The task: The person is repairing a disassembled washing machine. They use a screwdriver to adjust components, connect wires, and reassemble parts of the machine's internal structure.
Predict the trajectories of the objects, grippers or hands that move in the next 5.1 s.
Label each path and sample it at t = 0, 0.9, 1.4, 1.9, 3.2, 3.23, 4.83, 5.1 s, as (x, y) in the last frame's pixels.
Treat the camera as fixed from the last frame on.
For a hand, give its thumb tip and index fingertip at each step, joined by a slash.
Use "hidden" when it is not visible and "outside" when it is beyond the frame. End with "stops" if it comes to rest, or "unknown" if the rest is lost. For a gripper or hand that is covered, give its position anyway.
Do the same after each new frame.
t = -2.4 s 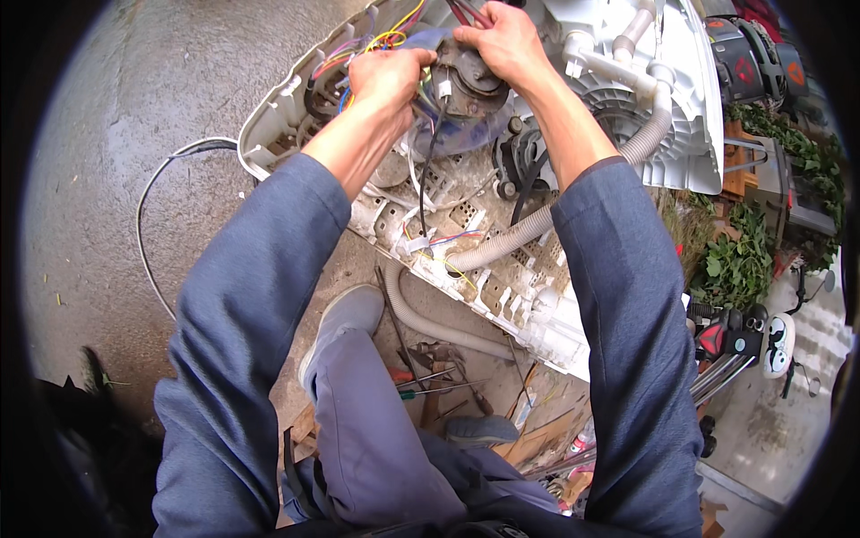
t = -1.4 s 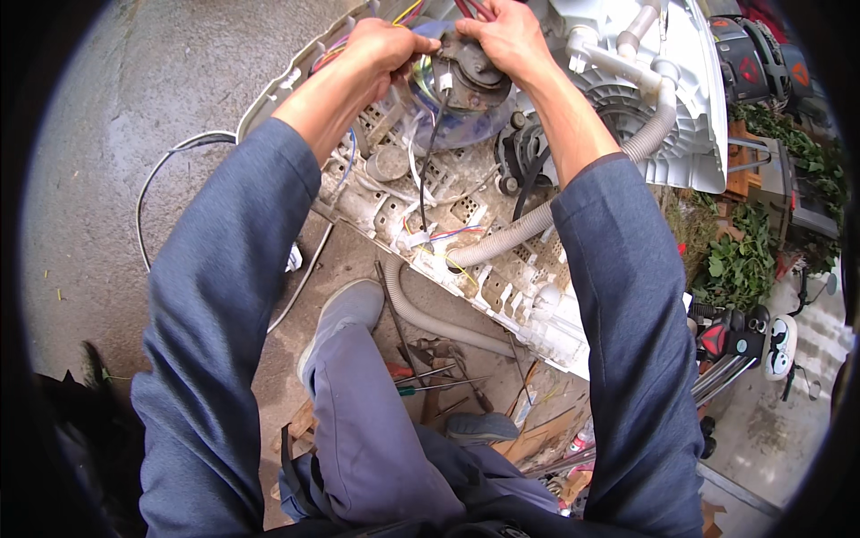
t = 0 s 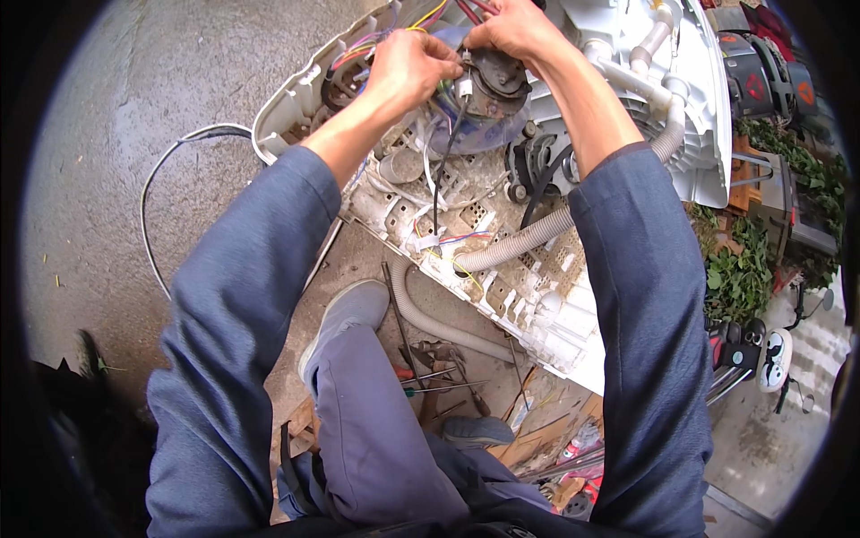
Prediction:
red-handled pliers: (473, 9) (467, 9) (476, 9) (471, 10) (465, 6) (466, 6) (475, 219) (481, 210)
left hand: (456, 69)/(448, 62) (457, 72)/(448, 66) (458, 71)/(447, 64) (457, 67)/(446, 60) (451, 66)/(447, 59) (449, 62)/(445, 55) (468, 52)/(461, 59) (464, 54)/(456, 62)
right hand: (470, 43)/(469, 29) (465, 50)/(462, 40) (472, 44)/(475, 29) (466, 43)/(460, 27) (475, 41)/(478, 29) (474, 41)/(478, 29) (482, 222)/(494, 220) (496, 116)/(497, 117)

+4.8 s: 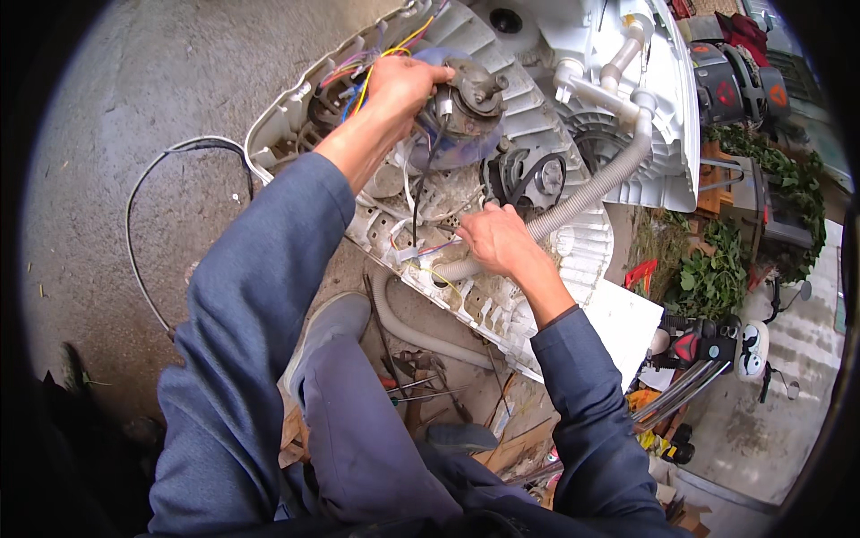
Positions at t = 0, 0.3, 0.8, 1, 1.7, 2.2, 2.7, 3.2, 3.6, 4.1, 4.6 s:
left hand: (450, 74)/(443, 81) (446, 77)/(438, 83) (448, 78)/(441, 84) (450, 79)/(444, 83) (453, 83)/(452, 87) (437, 84)/(442, 83) (440, 87)/(436, 79) (446, 91)/(438, 83) (440, 85)/(438, 75) (448, 70)/(445, 55) (448, 77)/(455, 65)
right hand: (460, 236)/(471, 234) (475, 137)/(476, 137) (456, 71)/(459, 71) (452, 69)/(455, 69) (454, 70)/(460, 72) (457, 72)/(456, 69) (456, 71)/(462, 64) (454, 74)/(456, 65) (459, 69)/(453, 64) (456, 75)/(457, 65) (467, 78)/(464, 72)

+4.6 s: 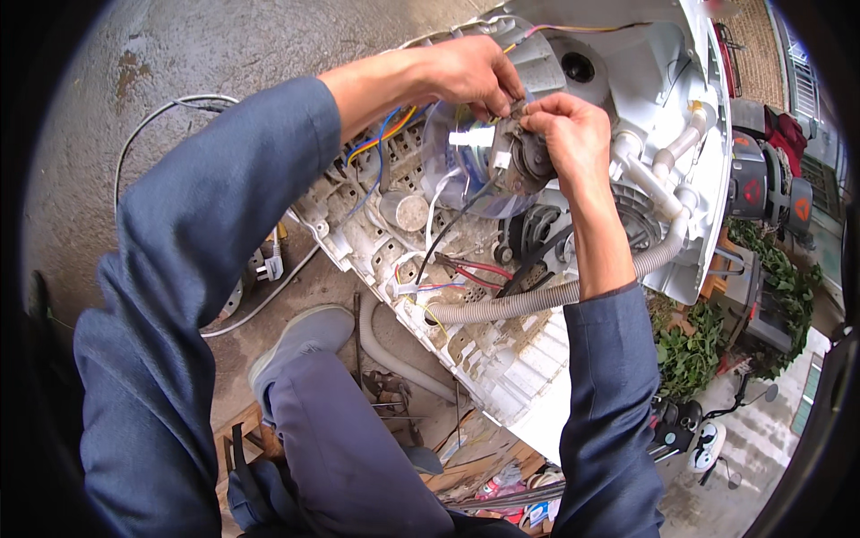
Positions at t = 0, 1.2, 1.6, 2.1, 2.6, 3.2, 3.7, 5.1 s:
left hand: (511, 114)/(519, 101) (513, 112)/(511, 103) (517, 114)/(513, 104) (521, 119)/(514, 107) (495, 150)/(515, 116) (512, 170)/(520, 131) (514, 172)/(517, 146) (537, 177)/(529, 153)
right hand: (528, 120)/(526, 111) (521, 128)/(555, 122) (523, 124)/(530, 108) (526, 124)/(523, 120) (531, 118)/(532, 121) (537, 116)/(543, 119) stops

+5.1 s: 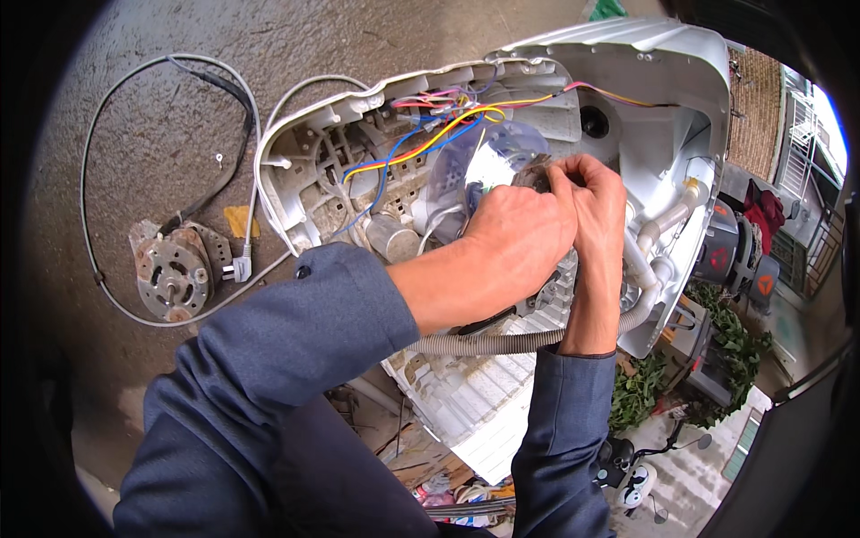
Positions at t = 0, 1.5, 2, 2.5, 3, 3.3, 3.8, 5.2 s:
left hand: (535, 235)/(532, 208) (549, 242)/(548, 234) (553, 238)/(549, 231) (549, 240)/(543, 227) (549, 235)/(541, 221) (547, 229)/(535, 211) (550, 239)/(537, 215) (567, 242)/(547, 218)

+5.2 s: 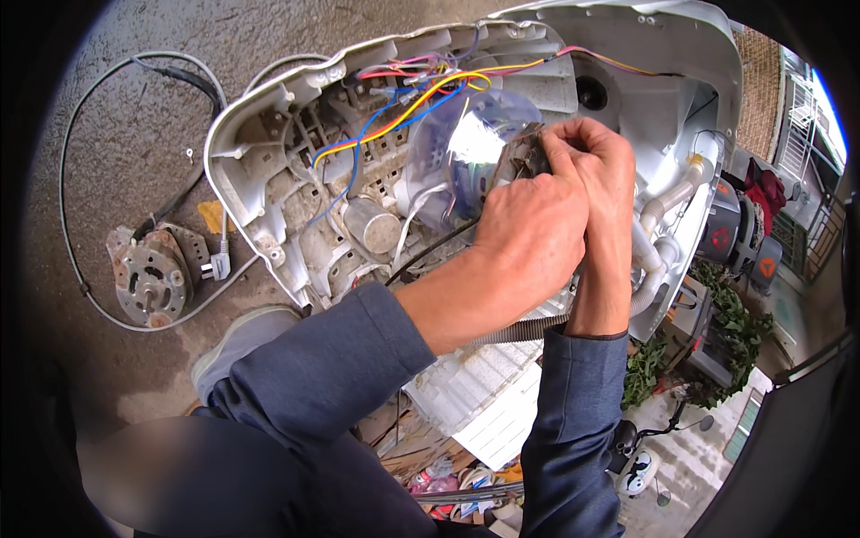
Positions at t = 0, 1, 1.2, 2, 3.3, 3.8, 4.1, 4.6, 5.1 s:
red-handled pliers: hidden hidden hidden hidden (428, 292) (412, 272) (481, 287) (671, 295) (575, 146)
left hand: (564, 223)/(541, 196) (558, 222)/(537, 193) (556, 224)/(541, 199) (549, 223)/(523, 139) (524, 130)/(512, 106) (508, 125)/(497, 89) (501, 129)/(505, 95) (506, 132)/(517, 105) (499, 131)/(516, 105)
right hand: (548, 137)/(552, 135) (548, 137)/(552, 135) (551, 138)/(554, 133) (548, 140)/(545, 138) (453, 298)/(462, 282) (421, 280)/(428, 274) (469, 288)/(482, 290) (686, 276)/(644, 306) (585, 174)/(581, 161)

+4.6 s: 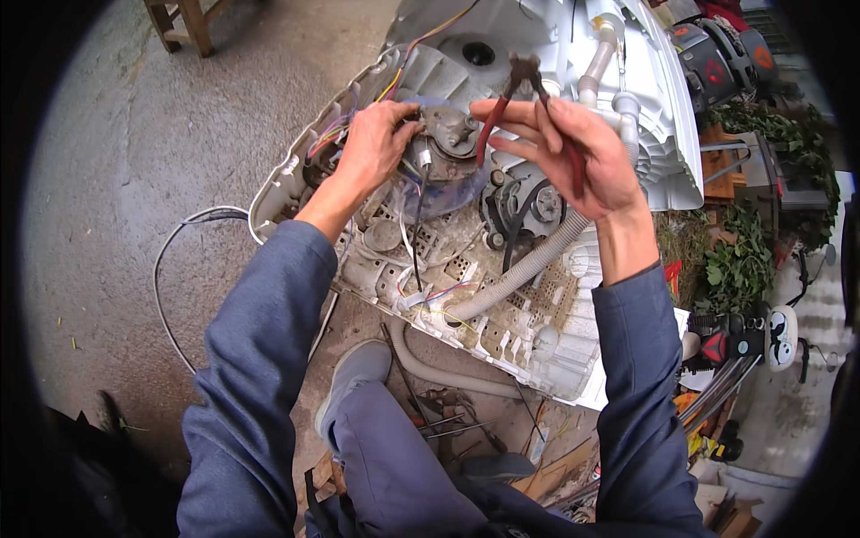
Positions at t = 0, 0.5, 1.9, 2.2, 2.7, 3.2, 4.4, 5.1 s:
red-handled pliers: (528, 110) (456, 97) (440, 104) (441, 107) (461, 108) (490, 107) (461, 427) hidden
black cable with white end: (415, 229) (415, 229) (415, 229) (415, 229) (415, 229) (415, 229) (415, 229) (444, 262)
left hand: (417, 126)/(415, 106) (417, 128)/(416, 106) (422, 131)/(418, 111) (425, 133)/(419, 112) (423, 133)/(417, 111) (421, 131)/(414, 105) (418, 157)/(425, 133) (437, 214)/(443, 219)
right hand: (550, 92)/(555, 141) (484, 106)/(483, 102) (467, 108)/(480, 106) (450, 104)/(483, 105) (446, 99)/(473, 105) (467, 86)/(493, 110) (451, 437)/(459, 439) (442, 326)/(449, 344)

